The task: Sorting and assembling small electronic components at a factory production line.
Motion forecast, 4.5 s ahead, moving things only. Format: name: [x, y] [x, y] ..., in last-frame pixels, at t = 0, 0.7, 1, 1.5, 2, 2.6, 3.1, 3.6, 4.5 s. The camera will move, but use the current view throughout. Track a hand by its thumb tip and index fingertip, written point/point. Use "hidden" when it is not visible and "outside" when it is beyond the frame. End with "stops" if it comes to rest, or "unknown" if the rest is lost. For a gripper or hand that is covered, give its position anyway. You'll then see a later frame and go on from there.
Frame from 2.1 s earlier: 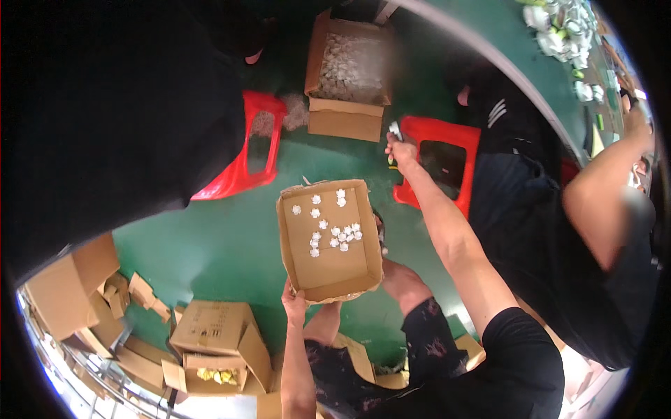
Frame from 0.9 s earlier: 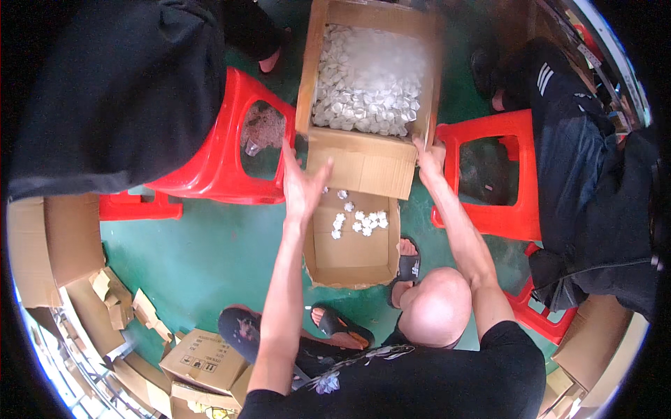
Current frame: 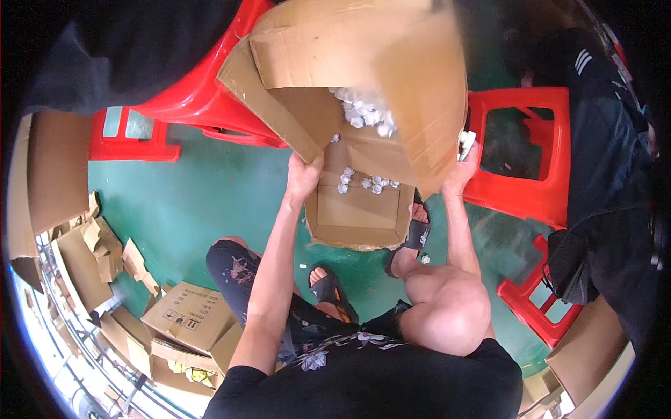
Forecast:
shallow cardboard tray: [359, 204] [359, 204] [359, 204] [359, 204] [359, 204] [359, 204] [359, 204] [369, 174] [383, 198]
large cardboard box with flaps: [356, 89] [358, 116] [387, 112] [380, 121] [387, 108] [400, 100] [440, 79] [430, 40] [461, 25]
batch of white plastic caps: [365, 110] [350, 156] [348, 175] [347, 177] [342, 181] [342, 194] [346, 186] [366, 169] [373, 192]
white mini fan assembly with green battery: [465, 145] [470, 159] hidden hidden hidden hidden hidden hidden [526, 87]
left hand: [321, 153]/[317, 139] [321, 154]/[322, 143] [315, 145]/[316, 131] [319, 141]/[321, 127] [320, 137]/[322, 122] [328, 138]/[328, 123] [351, 126]/[345, 104] [328, 215]/[318, 201] [343, 291]/[325, 268]
right hand: [447, 140]/[458, 133] [448, 154]/[466, 147] [456, 149]/[478, 140] [462, 149]/[474, 142] [467, 150]/[478, 145] [480, 153]/[504, 139] [497, 139]/[513, 132] [471, 76]/[474, 80] [511, 92]/[511, 95]

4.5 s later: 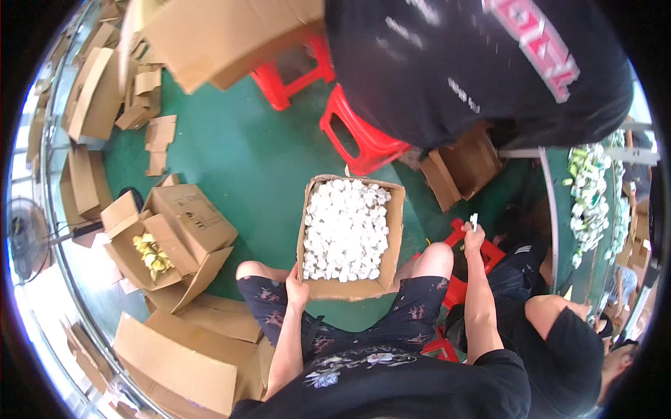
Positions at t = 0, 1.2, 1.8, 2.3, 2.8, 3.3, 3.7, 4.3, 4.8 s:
shallow cardboard tray: [350, 237] [64, 91] hidden hidden hidden hidden hidden outside outside
batch of white plastic caps: [347, 230] [67, 89] hidden hidden hidden outside outside outside outside
white mini fan assembly with green battery: [474, 222] [119, 16] outside outside hidden hidden hidden outside outside
left hand: [301, 276]/[297, 257] [34, 172]/[38, 158] unknown
right hand: [462, 220]/[461, 221] [102, 28]/[117, 27] [126, 2]/outside outside unknown

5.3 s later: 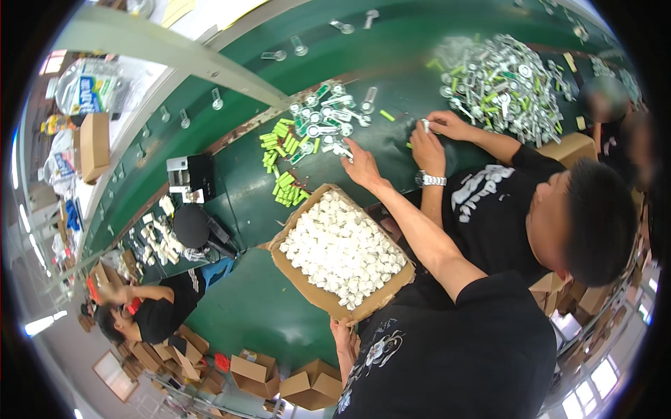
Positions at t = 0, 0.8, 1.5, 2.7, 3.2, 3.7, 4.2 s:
shallow cardboard tray: [342, 252] [346, 239] [318, 266] [296, 223] [269, 197] stops
batch of white plastic caps: [342, 249] [346, 238] [317, 264] [297, 221] [268, 195] stops
white mini fan assembly with green battery: [343, 151] [413, 180] [360, 248] [368, 259] [367, 252] [348, 246] [280, 302]
left hand: [350, 315]/[341, 305] [342, 302]/[334, 288] [341, 316]/[330, 306] [344, 253]/[340, 249] [289, 237]/[302, 230] [341, 266]/[350, 254] [296, 316]/[301, 307]
right hand: [344, 160]/[346, 139] [409, 185]/[408, 169] [357, 257]/[351, 239] [367, 269]/[363, 261] [368, 250]/[363, 251] [350, 243]/[342, 246] [278, 298]/[277, 301]

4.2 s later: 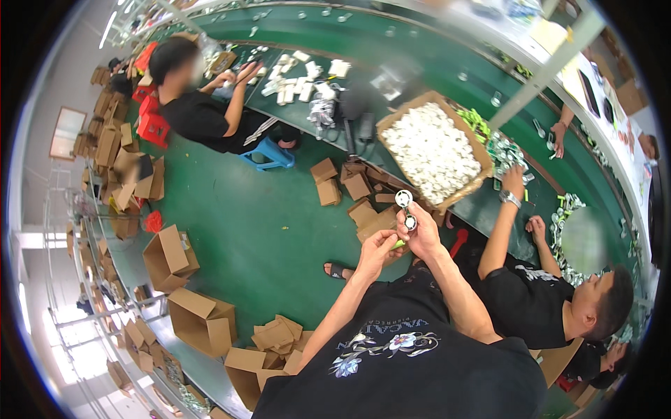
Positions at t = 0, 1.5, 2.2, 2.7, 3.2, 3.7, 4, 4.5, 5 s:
white mini fan assembly with green battery: [406, 207] [235, 127] [268, 75] hidden hidden hidden hidden hidden hidden
left hand: [393, 233]/[397, 232] [189, 193]/[192, 187] [207, 192]/[211, 189] [213, 192]/[217, 187] [238, 242]/[244, 234] [258, 264]/[260, 266] [305, 276]/[306, 276] [325, 302]/[325, 296] [351, 290]/[352, 286]
right hand: [412, 203]/[404, 205] [236, 124]/[234, 125] [263, 76]/[273, 71] [293, 169]/[294, 171] [312, 293]/[310, 298] [337, 332]/[338, 331] [345, 366]/[343, 365] [371, 372]/[371, 369] [366, 366]/[365, 364]

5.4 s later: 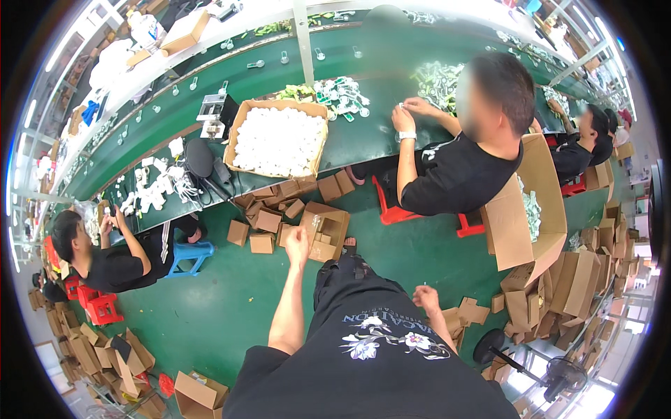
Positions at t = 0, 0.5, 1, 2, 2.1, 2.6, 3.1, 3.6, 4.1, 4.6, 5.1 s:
mini fan body with green circuit board: hidden hidden hidden [429, 94] [426, 91] [326, 98] [280, 153] [274, 150] [282, 125] [289, 117] [293, 126]
small white plastic cap: hidden hidden hidden [303, 134] [301, 132] [296, 130] [290, 128] [284, 125] [294, 124] [297, 124] [313, 117]
left hand: [304, 228]/[304, 228] [304, 141]/[307, 128] [310, 143]/[310, 133] [303, 135]/[302, 129] [302, 133]/[302, 127] [286, 108]/[295, 115] [272, 129]/[283, 135] [273, 124]/[285, 131] [271, 109]/[276, 106] [291, 116]/[292, 103] [294, 130]/[296, 124]
right hand: [417, 289]/[414, 288] [387, 233]/[386, 229] [367, 95]/[365, 95] [402, 88]/[410, 81] [399, 88]/[407, 82] [335, 89]/[337, 86] [287, 131]/[286, 124] [283, 133]/[283, 123] [295, 120]/[293, 124] [295, 131]/[298, 119] [312, 118]/[312, 116]

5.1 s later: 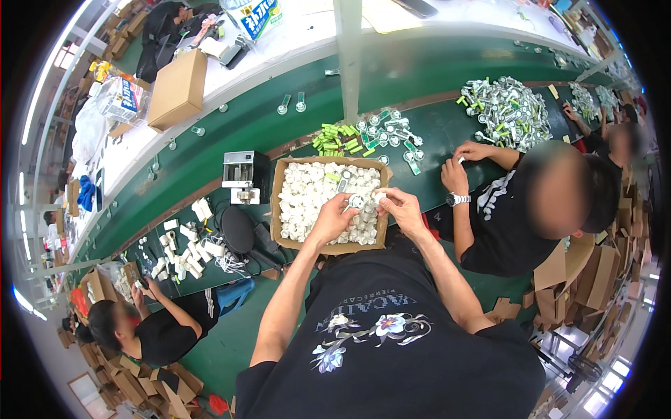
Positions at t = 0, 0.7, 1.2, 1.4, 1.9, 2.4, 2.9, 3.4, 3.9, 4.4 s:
mini fan body with green circuit board: [352, 202] [364, 205] [364, 212] [365, 211] [364, 213] [364, 214] [365, 218] [368, 217] [408, 91] hidden
small white plastic cap: [380, 197] [372, 203] [370, 209] [371, 208] [370, 210] [370, 212] [371, 216] [368, 216] [408, 89] hidden
left hand: [356, 209]/[355, 198] [369, 212]/[369, 197] [365, 219]/[367, 199] [368, 219]/[370, 200] [367, 222]/[369, 202] [367, 224]/[369, 204] [369, 226]/[369, 208] [383, 218]/[367, 219] [363, 192]/[352, 175] [340, 183]/[336, 169]
right hand: [379, 200]/[377, 194] [373, 207]/[374, 195] [371, 213]/[369, 204] [372, 213]/[370, 205] [369, 216]/[368, 208] [370, 216]/[368, 210] [370, 221]/[369, 214] [370, 222]/[369, 213] [409, 100]/[421, 90] [362, 198]/[358, 193]

